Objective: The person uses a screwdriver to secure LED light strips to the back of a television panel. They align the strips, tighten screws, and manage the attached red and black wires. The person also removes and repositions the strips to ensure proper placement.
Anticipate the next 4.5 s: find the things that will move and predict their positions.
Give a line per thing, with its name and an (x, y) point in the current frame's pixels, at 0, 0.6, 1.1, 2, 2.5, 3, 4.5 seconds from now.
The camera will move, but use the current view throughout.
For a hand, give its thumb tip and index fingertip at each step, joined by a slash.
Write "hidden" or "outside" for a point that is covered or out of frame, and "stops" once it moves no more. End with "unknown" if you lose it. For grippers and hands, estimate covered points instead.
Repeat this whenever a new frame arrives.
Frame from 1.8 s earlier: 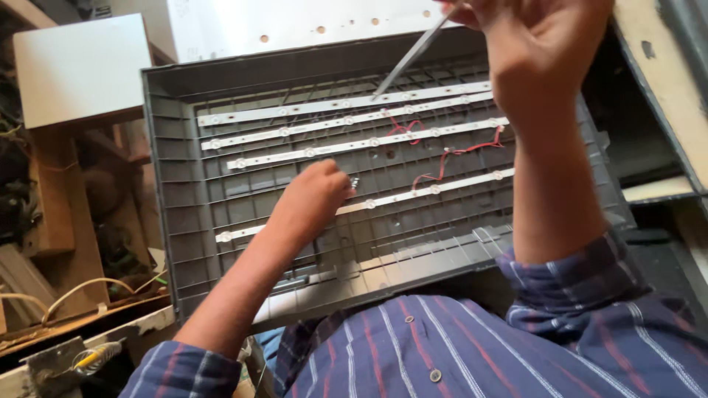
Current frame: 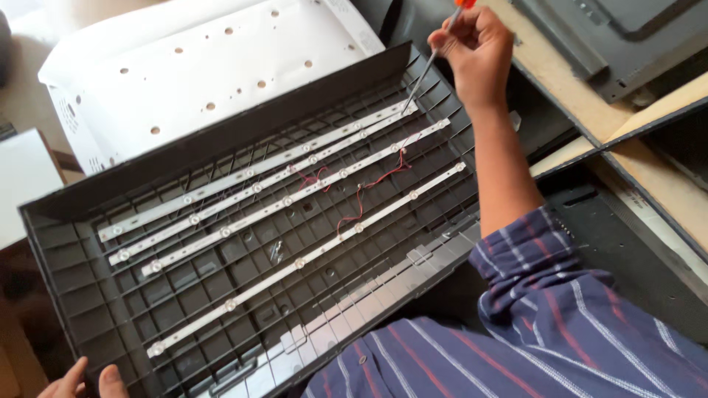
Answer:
red-handled screwdriver: (451, 24) (444, 25) (449, 25) (455, 165) (432, 205) (369, 299) (361, 327)
narrow LED strip: (268, 181) (268, 181) (268, 181) (268, 181) (268, 181) (268, 181) (288, 192)
right hand: (430, 29)/(446, 27) (432, 26)/(439, 22) (444, 25)/(445, 20) (430, 179)/(429, 154) (449, 209)/(431, 202) (377, 286)/(367, 281) (308, 197)/(294, 189)

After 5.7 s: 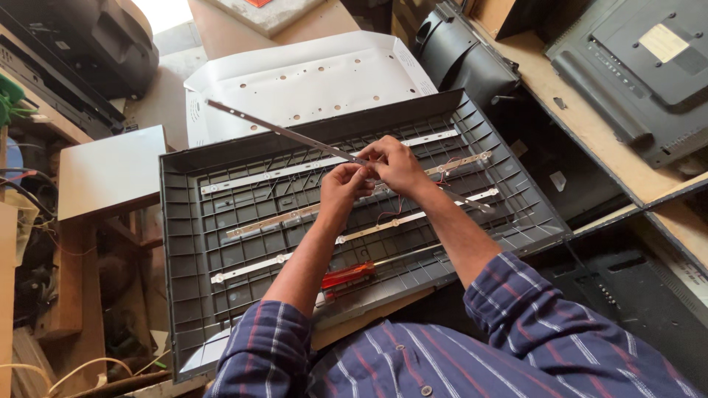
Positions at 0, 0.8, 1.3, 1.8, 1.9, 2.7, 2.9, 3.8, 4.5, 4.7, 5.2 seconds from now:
narrow LED strip: (356, 160) (385, 123) (406, 150) (380, 166) (378, 166) (381, 135) (381, 133) (396, 115) (414, 113) (410, 115) (453, 123)
narrow LED strip: (365, 193) (365, 193) (362, 193) (334, 180) (334, 178) (341, 137) (351, 131) (374, 103) (380, 108) (377, 111) (402, 120)
red and black wire: hidden (368, 178) (364, 173) (365, 183) (364, 183) hidden hidden hidden hidden hidden (340, 169)
left hand: (367, 161)/(370, 161) (356, 165)/(355, 162) (345, 196)/(346, 194) (317, 181)/(322, 179) (314, 182)/(320, 177) (358, 147)/(360, 139) (356, 135)/(357, 130) (350, 111)/(354, 106) (354, 122)/(357, 115) (352, 122)/(354, 122) (336, 131)/(335, 125)
right hand: (362, 161)/(355, 152) (392, 122)/(385, 115) (400, 161)/(404, 146) (384, 175)/(383, 166) (383, 173)/(381, 164) (399, 138)/(389, 136) (399, 133)/(390, 128) (414, 117)/(396, 109) (399, 118)/(400, 115) (395, 121)/(391, 117) (415, 104)/(408, 108)

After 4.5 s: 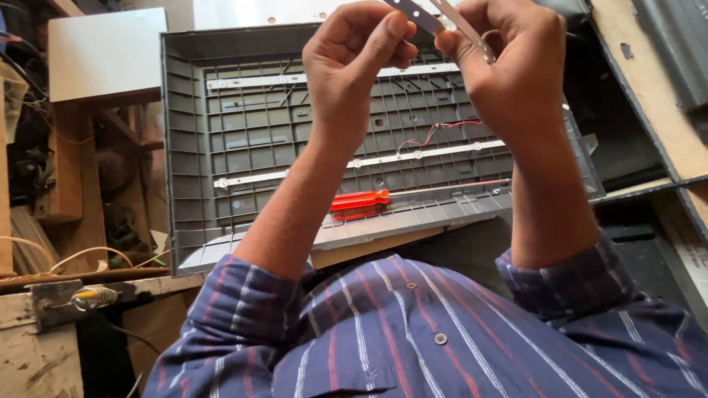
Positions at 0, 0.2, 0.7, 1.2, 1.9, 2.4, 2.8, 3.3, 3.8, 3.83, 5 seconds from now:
wide white LED strip: (382, 72) (382, 72) (382, 72) (382, 72) (382, 72) (382, 72) (382, 72) (382, 72) (382, 72) (382, 72) (341, 27)
narrow LED strip: (462, 27) (458, 28) (507, 47) (471, 52) (385, 182) (410, 173) (401, 179) (388, 177) stops
narrow LED strip: (420, 17) (416, 20) (443, 39) (462, 53) (374, 194) (378, 167) (373, 195) (378, 188) stops
red and black wire: hidden hidden (361, 86) (274, 123) (268, 149) (273, 129) (277, 128) (295, 136) (324, 160) (319, 158) (303, 145)
left hand: (390, 26)/(394, 17) (388, 26)/(389, 26) (365, 35)/(365, 28) (222, 113)/(204, 99) (210, 165)/(204, 159) (211, 128)/(206, 121) (226, 138)/(218, 131) (252, 167)/(248, 158) (296, 207)/(296, 192) (296, 212)/(295, 193) (206, 71)/(212, 63)
right hand: (446, 29)/(447, 25) (440, 32)/(436, 25) (471, 11)/(459, 16) (477, 55)/(483, 50) (419, 179)/(410, 164) (416, 177)/(415, 164) (403, 185)/(403, 172) (379, 155)/(377, 120) (335, 118)/(329, 102) (343, 112)/(338, 98) (508, 56)/(502, 43)

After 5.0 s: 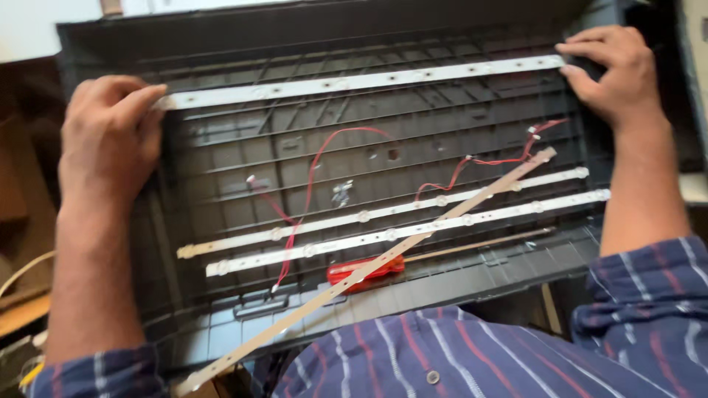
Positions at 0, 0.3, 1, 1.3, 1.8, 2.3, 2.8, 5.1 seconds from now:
wide white LED strip: (363, 82) (359, 84) (363, 96) (361, 96) (363, 91) (365, 88) (371, 94) (355, 98)
left hand: (154, 111)/(161, 102) (163, 114)/(160, 104) (180, 125)/(168, 116) (184, 123)/(170, 114) (176, 114)/(174, 109) (173, 109)/(174, 104) (171, 126)/(173, 121) unknown
right hand: (573, 74)/(570, 56) (562, 73)/(561, 58) (564, 74)/(563, 65) (567, 76)/(565, 67) (570, 71)/(566, 62) (575, 69)/(566, 57) (569, 80)/(563, 61) (558, 59)/(564, 53)

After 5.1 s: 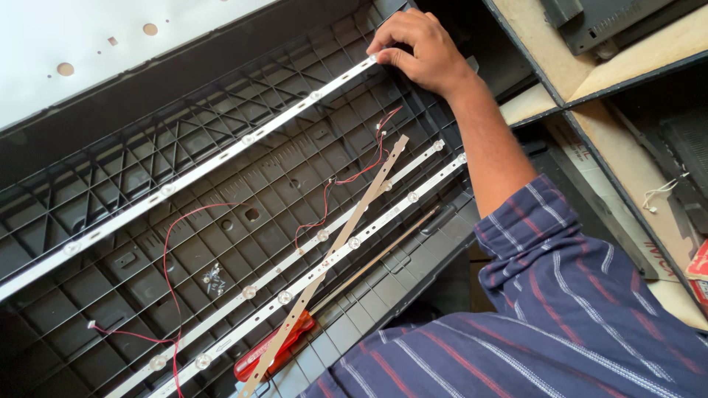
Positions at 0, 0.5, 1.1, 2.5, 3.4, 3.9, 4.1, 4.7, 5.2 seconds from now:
wide white LED strip: (205, 168) (209, 168) (206, 168) (187, 167) (206, 167) stops
right hand: (375, 60)/(378, 53) (380, 68)/(382, 60) (386, 69)/(384, 61) stops

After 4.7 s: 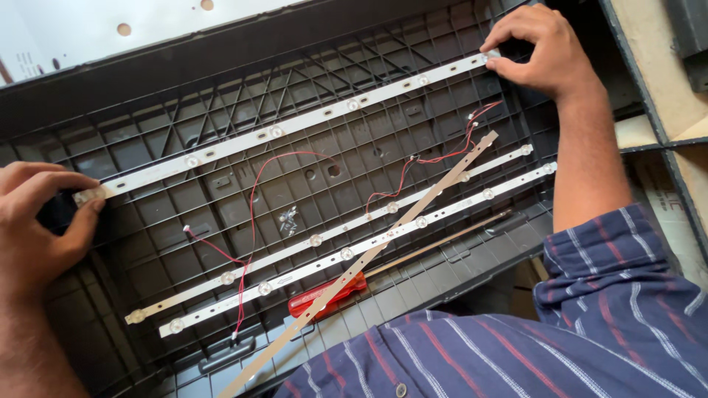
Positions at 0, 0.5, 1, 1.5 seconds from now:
left hand: (107, 189)/(94, 181) (99, 194)/(84, 191) (93, 195)/(83, 192) (80, 182)/(82, 181)

